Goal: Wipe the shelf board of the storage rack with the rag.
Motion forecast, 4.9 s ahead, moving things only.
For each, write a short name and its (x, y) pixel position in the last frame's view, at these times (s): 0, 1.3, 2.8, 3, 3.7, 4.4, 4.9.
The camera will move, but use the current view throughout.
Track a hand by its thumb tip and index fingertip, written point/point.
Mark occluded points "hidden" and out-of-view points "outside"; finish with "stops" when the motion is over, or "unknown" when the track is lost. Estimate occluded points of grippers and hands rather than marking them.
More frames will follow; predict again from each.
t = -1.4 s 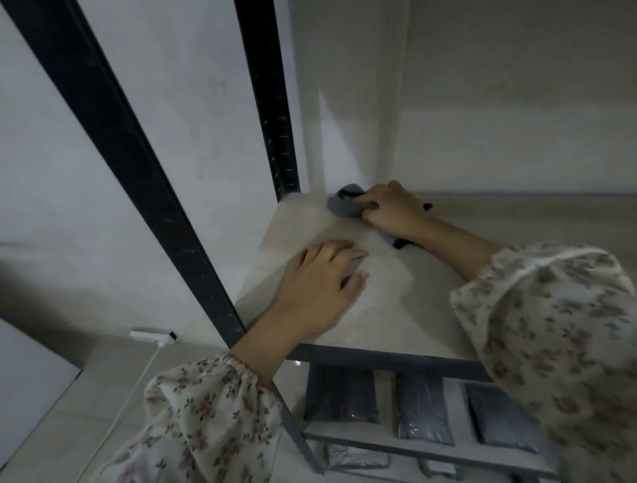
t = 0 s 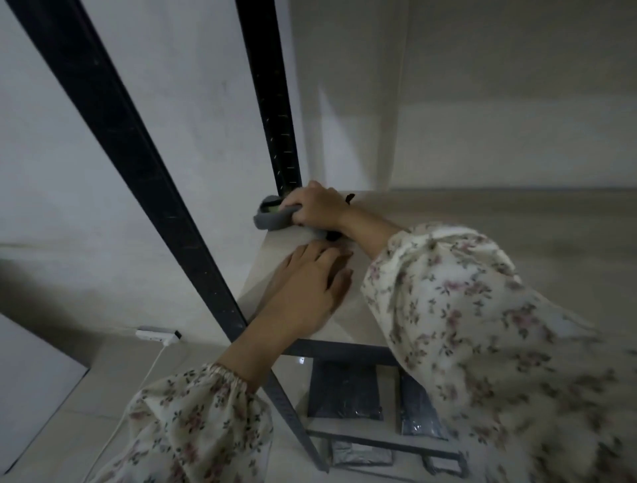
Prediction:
grey rag with black trim: (282, 214) (311, 219) (293, 247) (303, 242) (301, 220) (349, 231) (351, 269)
left hand: (352, 267)/(352, 251) (293, 183)/(291, 180) (306, 259)/(284, 247) (305, 251)/(284, 242) (302, 220)/(284, 214) (353, 229)/(353, 216) (352, 270)/(344, 254)
right hand: (297, 219)/(277, 213) (310, 210)/(328, 202) (402, 281)/(399, 244) (404, 278)/(399, 242) (407, 279)/(422, 235) (407, 283)/(417, 238) (406, 286)/(416, 242)

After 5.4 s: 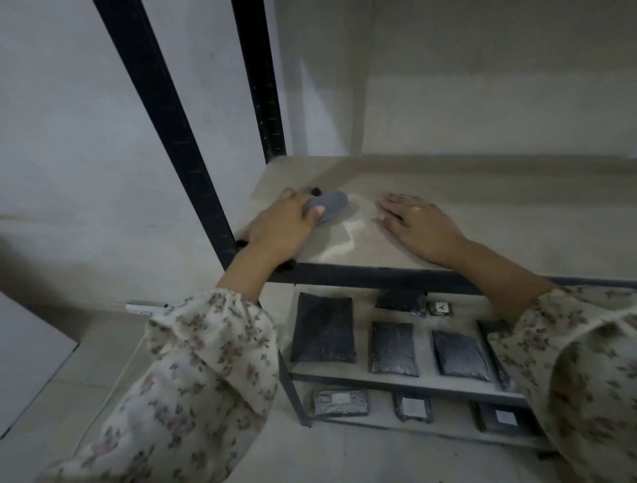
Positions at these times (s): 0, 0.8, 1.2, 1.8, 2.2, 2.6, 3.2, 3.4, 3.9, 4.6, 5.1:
grey rag with black trim: (320, 206) (350, 171) (352, 184) (349, 249) (360, 191) (336, 251) (328, 252) (363, 261) (374, 244) (351, 197) (309, 240)
left hand: (318, 200)/(311, 190) (309, 189)/(307, 174) (305, 211)/(305, 198) (304, 216)/(303, 202) (301, 214)/(304, 201) (300, 219)/(302, 205) (298, 221)/(305, 205) (309, 221)/(315, 206) (315, 220)/(320, 207) (282, 214)/(295, 196) (277, 257)/(285, 240)
right hand: (382, 215)/(379, 198) (342, 156)/(343, 135) (359, 190)/(335, 180) (361, 252)/(332, 246) (363, 196)/(346, 183) (346, 255)/(319, 245) (336, 260)/(307, 254) (372, 262)/(337, 257) (386, 251)/(357, 242) (350, 201)/(327, 185) (310, 245)/(283, 244)

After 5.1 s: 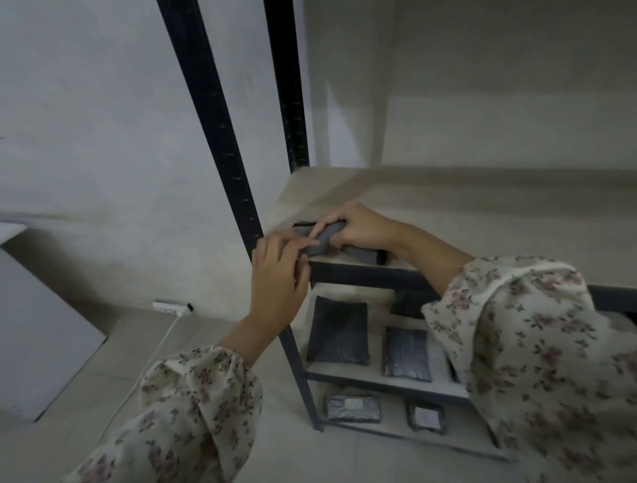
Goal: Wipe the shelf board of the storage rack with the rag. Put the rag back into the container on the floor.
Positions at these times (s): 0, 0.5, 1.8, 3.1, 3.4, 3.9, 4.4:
grey rag with black trim: (330, 240) (309, 225) (624, 411) outside outside outside outside
left hand: (302, 254)/(309, 239) (272, 223)/(247, 204) (570, 377)/(528, 348) outside outside outside outside
right hand: (331, 245)/(308, 243) (311, 231)/(282, 220) outside/(619, 379) outside outside outside outside

